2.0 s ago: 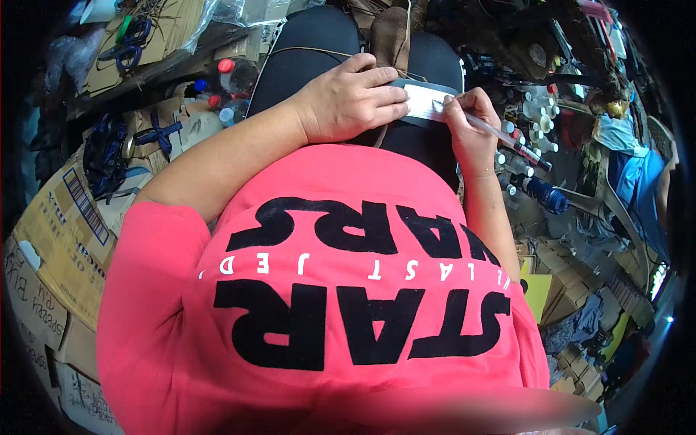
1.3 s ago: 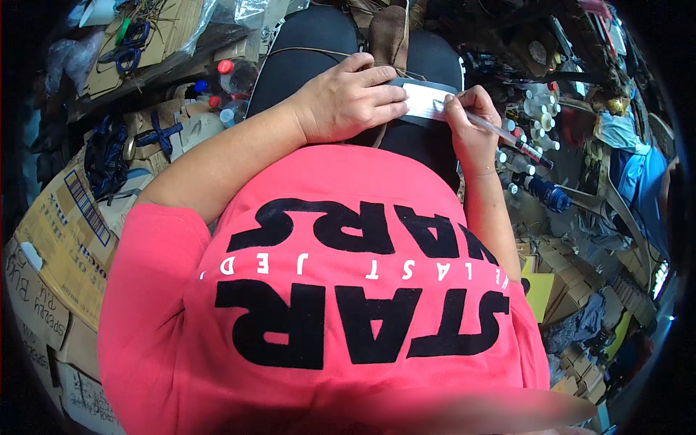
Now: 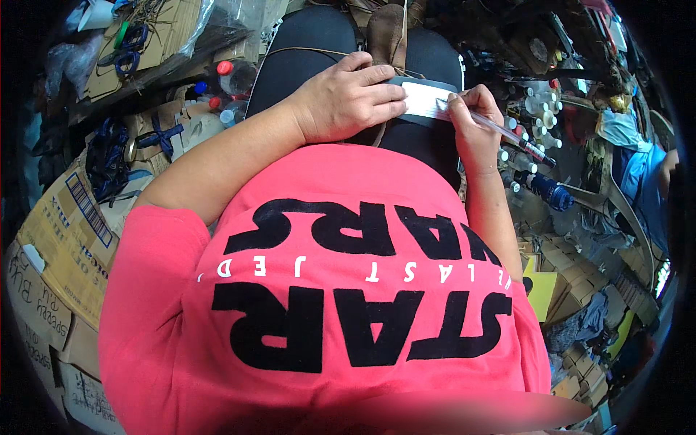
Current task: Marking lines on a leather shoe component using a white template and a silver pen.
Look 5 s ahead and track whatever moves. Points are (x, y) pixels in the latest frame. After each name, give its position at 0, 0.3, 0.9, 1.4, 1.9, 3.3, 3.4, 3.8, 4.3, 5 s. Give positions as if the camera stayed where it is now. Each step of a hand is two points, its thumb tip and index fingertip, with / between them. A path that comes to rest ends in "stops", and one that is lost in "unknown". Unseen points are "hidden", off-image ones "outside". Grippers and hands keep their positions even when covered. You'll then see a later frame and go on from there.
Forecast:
left hand: (382, 110)/(402, 104) (382, 110)/(402, 104) (381, 110)/(402, 103) (382, 110)/(403, 103) (383, 111)/(402, 104) (386, 114)/(427, 114) stops

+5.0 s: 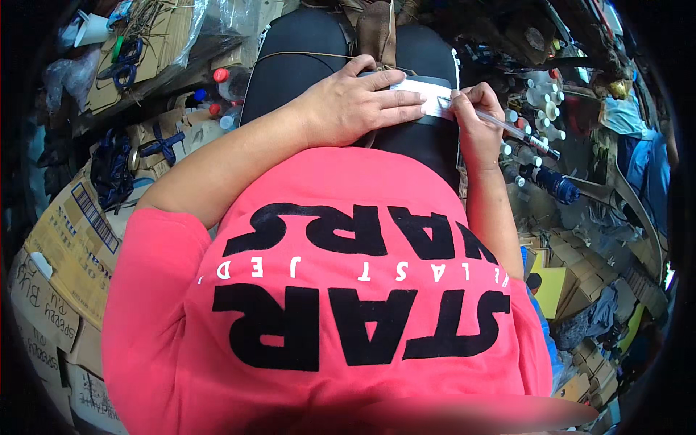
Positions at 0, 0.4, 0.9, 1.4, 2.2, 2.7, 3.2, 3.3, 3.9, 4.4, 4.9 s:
silver marking pen: (503, 125) (503, 125) (505, 125) (506, 125) (478, 153) (478, 152) (478, 151) (479, 151) (488, 148) (490, 123) (492, 125)
left hand: (383, 113)/(420, 110) (382, 113)/(421, 110) (382, 113)/(421, 110) (381, 112)/(421, 109) (377, 113)/(415, 109) (366, 108)/(389, 103) (370, 108)/(396, 102) stops
right hand: (452, 92)/(462, 106) (453, 91)/(462, 105) (454, 90)/(464, 105) (456, 90)/(464, 105) (440, 114)/(445, 101) (444, 115)/(444, 102) (445, 115)/(444, 102) (446, 115)/(445, 102) (455, 107)/(451, 97) (442, 89)/(446, 84) (440, 94)/(450, 100)

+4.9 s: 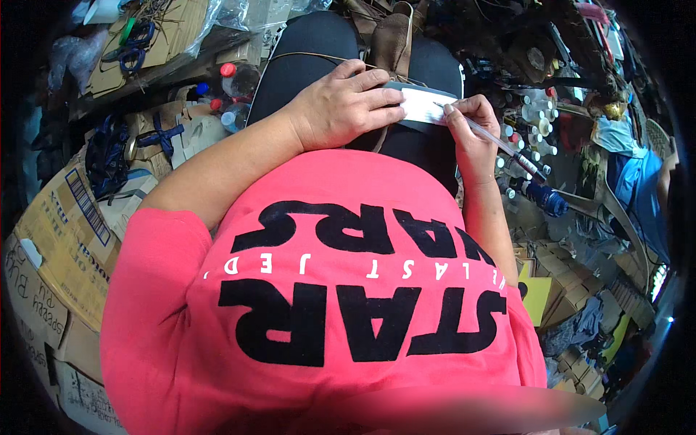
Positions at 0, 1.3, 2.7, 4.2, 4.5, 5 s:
left hand: (379, 116)/(401, 110) (376, 117)/(416, 117) stops
right hand: (445, 107)/(453, 113) (459, 105)/(465, 109) (441, 109)/(448, 117) (444, 109)/(451, 116) (444, 109)/(452, 115) (452, 108)/(460, 116)

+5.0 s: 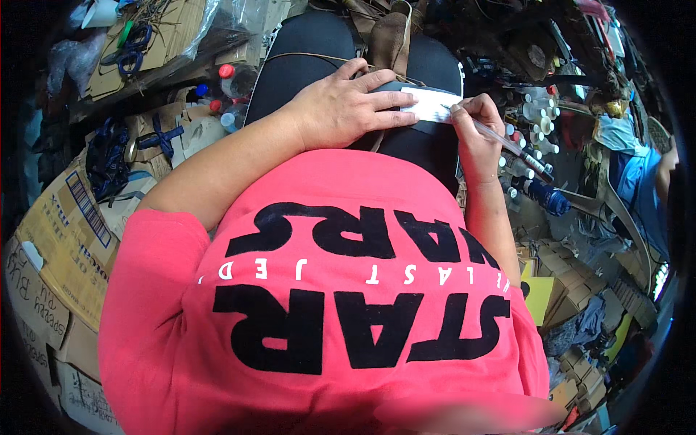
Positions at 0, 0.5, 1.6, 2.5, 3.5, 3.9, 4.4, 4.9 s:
right hand: (452, 107)/(460, 115) (447, 107)/(455, 115) (452, 108)/(458, 114) (456, 108)/(462, 116) (459, 109)/(464, 116) (460, 109)/(464, 116) (484, 102)/(471, 98) (478, 104)/(466, 100)

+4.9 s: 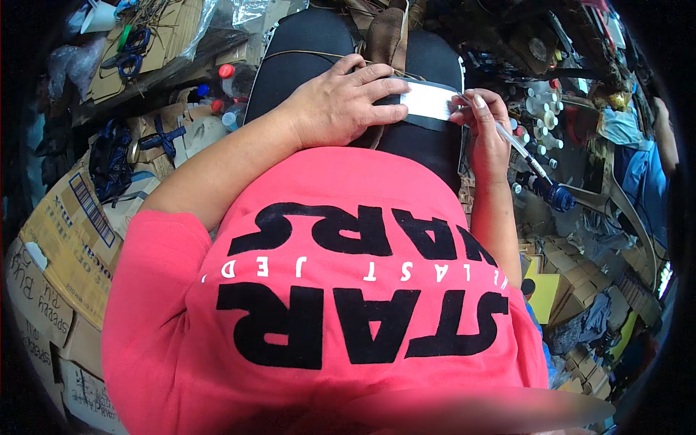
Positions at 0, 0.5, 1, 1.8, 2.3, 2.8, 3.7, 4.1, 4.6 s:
silver marking pen: (506, 135) (521, 135) (497, 130) stops
right hand: (479, 98)/(466, 94) (490, 96)/(496, 93) (448, 98)/(457, 108) stops

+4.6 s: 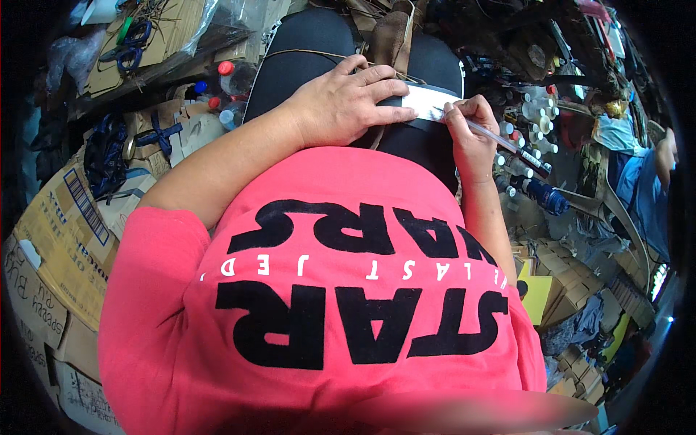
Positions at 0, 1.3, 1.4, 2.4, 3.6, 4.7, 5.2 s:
left hand: (366, 113)/(415, 115) (366, 113)/(414, 115) (366, 113)/(414, 115) (364, 114)/(415, 114) (372, 115)/(414, 115) (387, 115)/(431, 117) (387, 116)/(432, 118)

